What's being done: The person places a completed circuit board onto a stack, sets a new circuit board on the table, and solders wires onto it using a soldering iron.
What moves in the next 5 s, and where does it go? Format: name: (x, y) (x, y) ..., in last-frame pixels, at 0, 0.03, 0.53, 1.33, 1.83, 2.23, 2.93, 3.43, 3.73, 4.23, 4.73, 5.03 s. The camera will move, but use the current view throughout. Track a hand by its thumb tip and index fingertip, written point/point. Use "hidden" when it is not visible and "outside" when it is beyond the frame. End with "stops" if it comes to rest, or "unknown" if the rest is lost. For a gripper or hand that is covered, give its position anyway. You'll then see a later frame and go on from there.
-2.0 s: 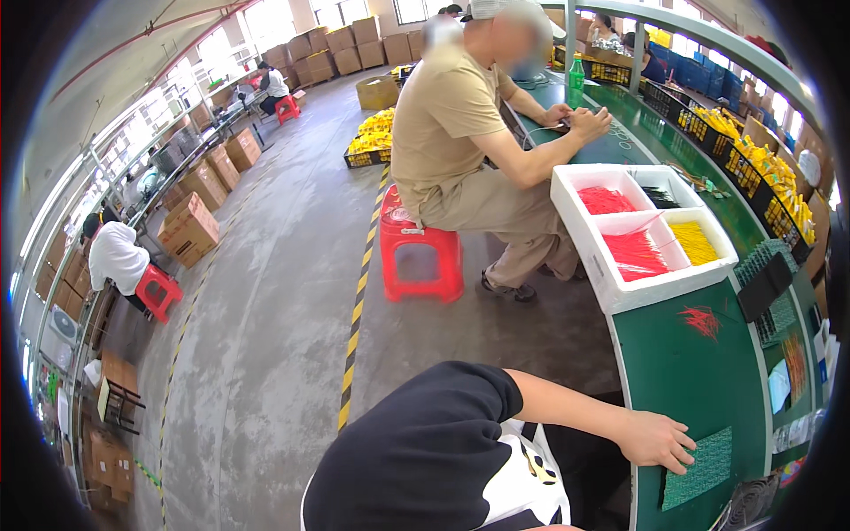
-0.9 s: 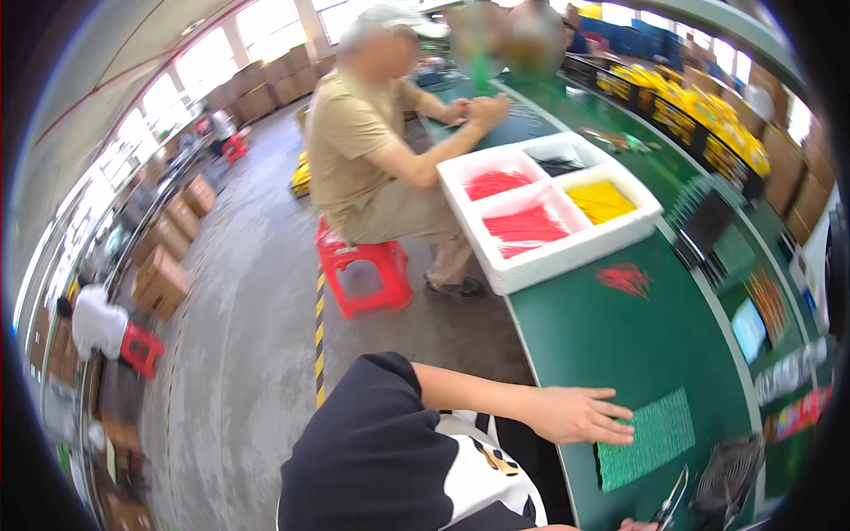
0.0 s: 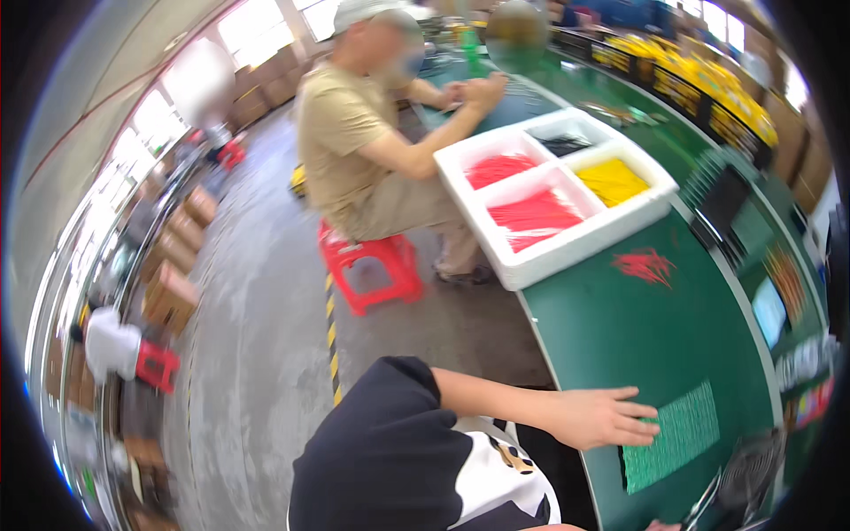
green circuit board: (672, 437) (672, 437) (672, 437) (672, 437) (672, 437) (672, 437) (684, 409) (652, 398) (654, 397) (675, 424) (684, 424) (685, 421)
soldering iron: (693, 518) (688, 522) outside outside outside outside outside outside outside outside outside (705, 517)
left hand: (610, 448)/(647, 448) (609, 444)/(647, 443) (608, 446)/(648, 447) (612, 449)/(648, 427) (613, 444)/(645, 428) unknown
right hand: outside (681, 528)/(683, 529) outside outside outside outside/(676, 530) outside outside outside outside outside (705, 517)/(707, 516)

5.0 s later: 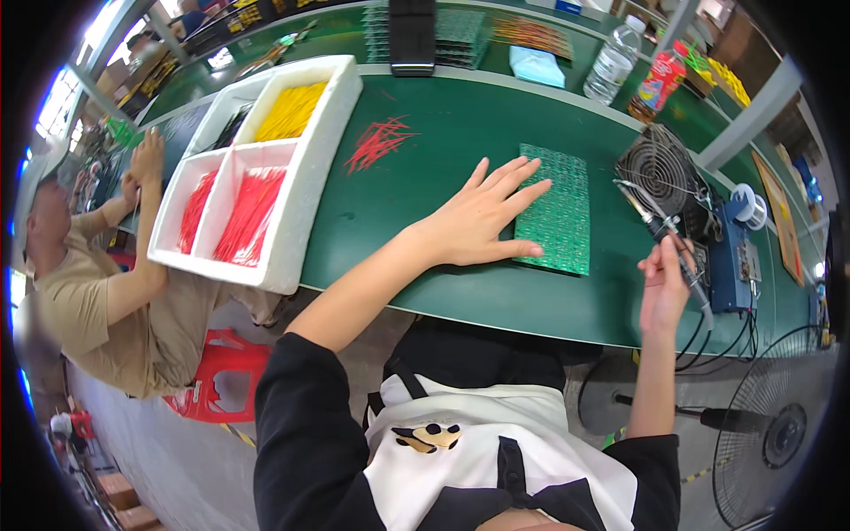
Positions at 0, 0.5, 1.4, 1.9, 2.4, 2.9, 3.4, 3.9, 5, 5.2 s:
soldering iron: (668, 240) (646, 171) (647, 189) (639, 187) (628, 186) (625, 179) (602, 188) (598, 192) (609, 187) (622, 188)
short red wire: hidden hidden hidden hidden (486, 132) (509, 153) (516, 161) stops
left hand: (534, 253)/(548, 189) outside (390, 103)/(393, 100) (381, 92)/(377, 92) (475, 136)/(481, 128) (503, 155)/(509, 151) (507, 162)/(513, 158) (509, 163)/(514, 158) (512, 163)/(516, 157) (486, 137)/(492, 124)
right hand: (669, 240)/(668, 238) (634, 163)/(632, 164) (640, 181)/(634, 182) (622, 179)/(624, 177) (616, 181)/(617, 181) (614, 173)/(615, 175) (595, 187)/(601, 188) (590, 190)/(597, 191) (603, 185)/(606, 186) (618, 182)/(618, 183)

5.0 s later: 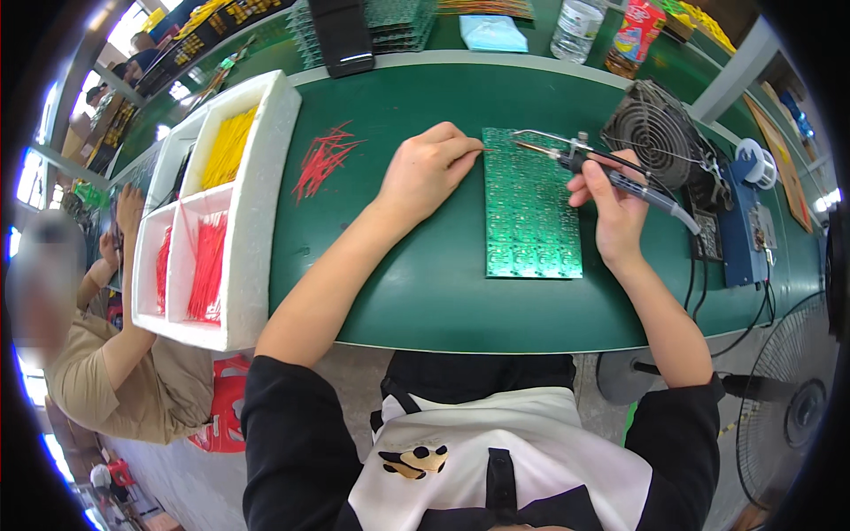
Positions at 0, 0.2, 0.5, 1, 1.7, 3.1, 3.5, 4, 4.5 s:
soldering iron: (595, 167) (610, 165) (622, 158) (636, 160) (618, 167) (589, 196) (587, 199) (594, 196) (601, 188)
left hand: (474, 154)/(478, 146) (435, 131)/(440, 114) (351, 144)/(351, 137) (365, 114)/(362, 110) (464, 172)/(467, 165) (472, 176)/(479, 172) stops
right hand: (587, 166)/(591, 165) (604, 160)/(604, 159) (615, 153)/(613, 153) (626, 151)/(624, 153) (605, 164)/(608, 160) (580, 192)/(588, 193) (578, 195)/(588, 199) (587, 192)/(593, 192) (599, 182)/(600, 179)

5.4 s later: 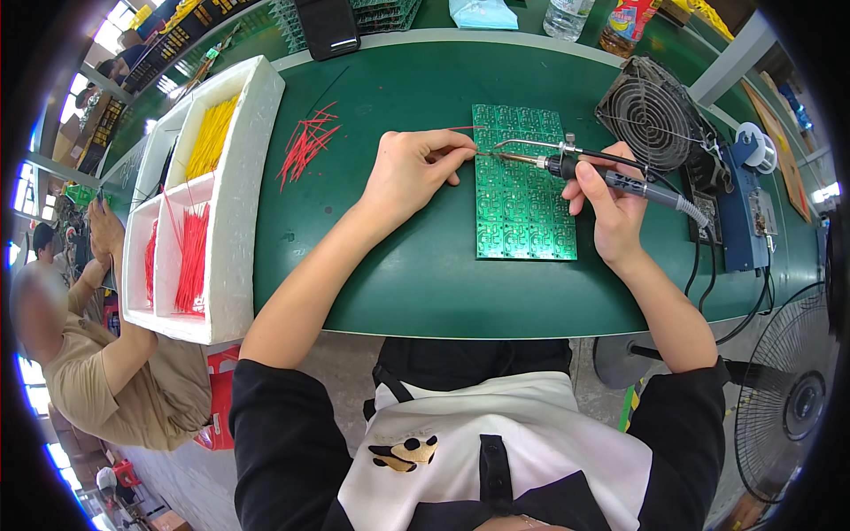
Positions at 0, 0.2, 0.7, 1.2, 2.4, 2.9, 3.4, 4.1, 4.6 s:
soldering iron: (590, 173) (592, 170) (594, 169) (592, 169) hidden (590, 167) (591, 167) (779, 254) (746, 302)

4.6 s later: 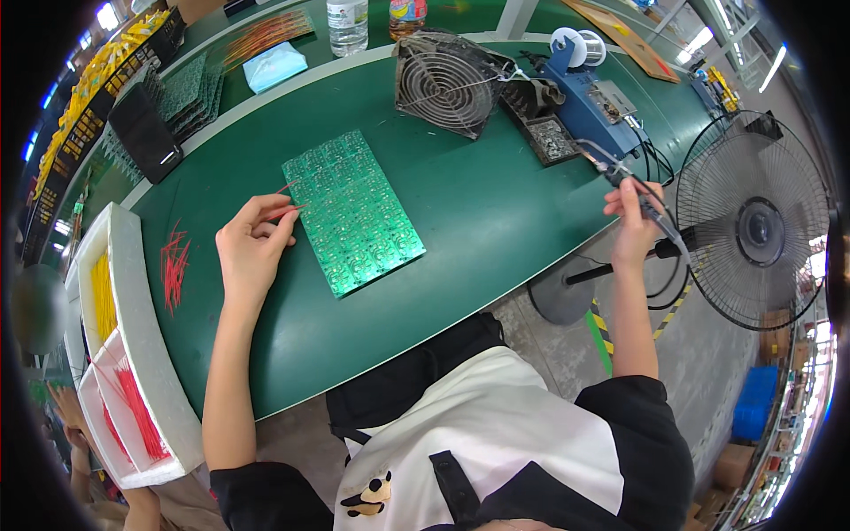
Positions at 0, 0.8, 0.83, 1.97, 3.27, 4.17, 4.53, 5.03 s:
soldering iron: (634, 189) (462, 161) (447, 159) (404, 180) (635, 199) (447, 166) (424, 207) (419, 215)
right hand: (627, 183)/(626, 186) (482, 154)/(483, 156) (458, 153)/(460, 155) (396, 172)/(409, 178) (626, 192)/(625, 195) (442, 161)/(445, 162) (416, 203)/(426, 200) (414, 216)/(427, 208)

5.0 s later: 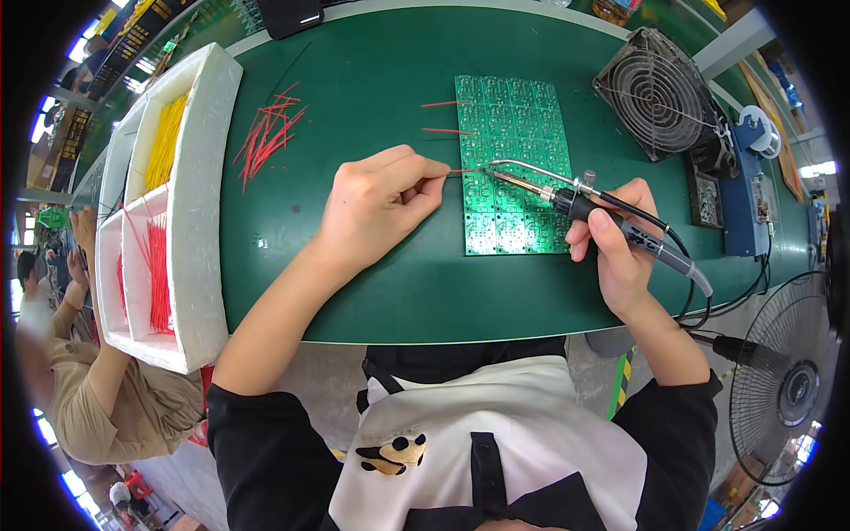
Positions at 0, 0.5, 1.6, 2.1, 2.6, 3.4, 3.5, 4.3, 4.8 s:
soldering iron: (596, 214) (596, 214) (593, 214) (602, 210) (614, 236) (600, 267) (595, 270) (585, 274) (583, 275)
short red wire: hidden hidden hidden hidden (396, 166) (454, 205) (461, 206) stops
left hand: (434, 181)/(439, 175) (433, 181)/(438, 175) (433, 180)/(438, 175) (432, 176)/(443, 171) (407, 176)/(403, 168) (437, 212)/(444, 203) (447, 210)/(452, 201) (442, 213)/(450, 203) (448, 215)/(450, 208)
right hand: (595, 214)/(603, 209) (594, 214)/(602, 209) (592, 213)/(599, 211) (604, 207)/(608, 202) (616, 235)/(618, 228) (597, 264)/(607, 264) (595, 268)/(605, 266) (583, 277)/(597, 270) (580, 280)/(596, 279)

